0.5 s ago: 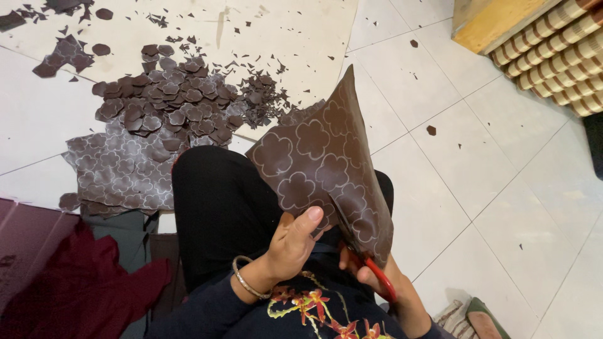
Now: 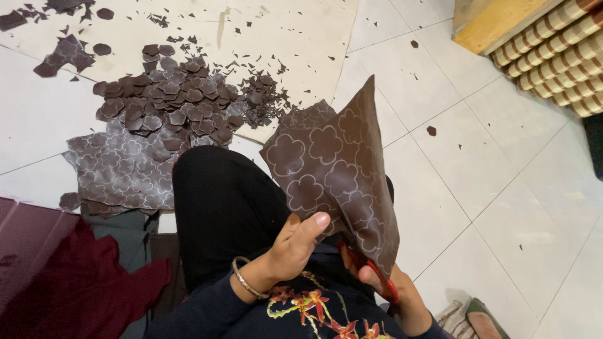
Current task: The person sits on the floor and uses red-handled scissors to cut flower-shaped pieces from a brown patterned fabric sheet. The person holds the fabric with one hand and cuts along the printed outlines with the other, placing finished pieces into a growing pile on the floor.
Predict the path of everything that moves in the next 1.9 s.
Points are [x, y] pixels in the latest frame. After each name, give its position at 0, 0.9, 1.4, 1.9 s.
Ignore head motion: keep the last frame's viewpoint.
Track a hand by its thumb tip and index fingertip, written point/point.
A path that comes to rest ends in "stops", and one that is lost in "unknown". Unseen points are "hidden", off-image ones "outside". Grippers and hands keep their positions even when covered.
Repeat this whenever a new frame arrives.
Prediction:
left hand: [322, 216]/[349, 216] [310, 212]/[325, 198] [312, 216]/[325, 214] [316, 213]/[326, 209]
right hand: [372, 275]/[350, 268] [360, 278]/[344, 257] [379, 273]/[342, 242] [377, 271]/[340, 236]

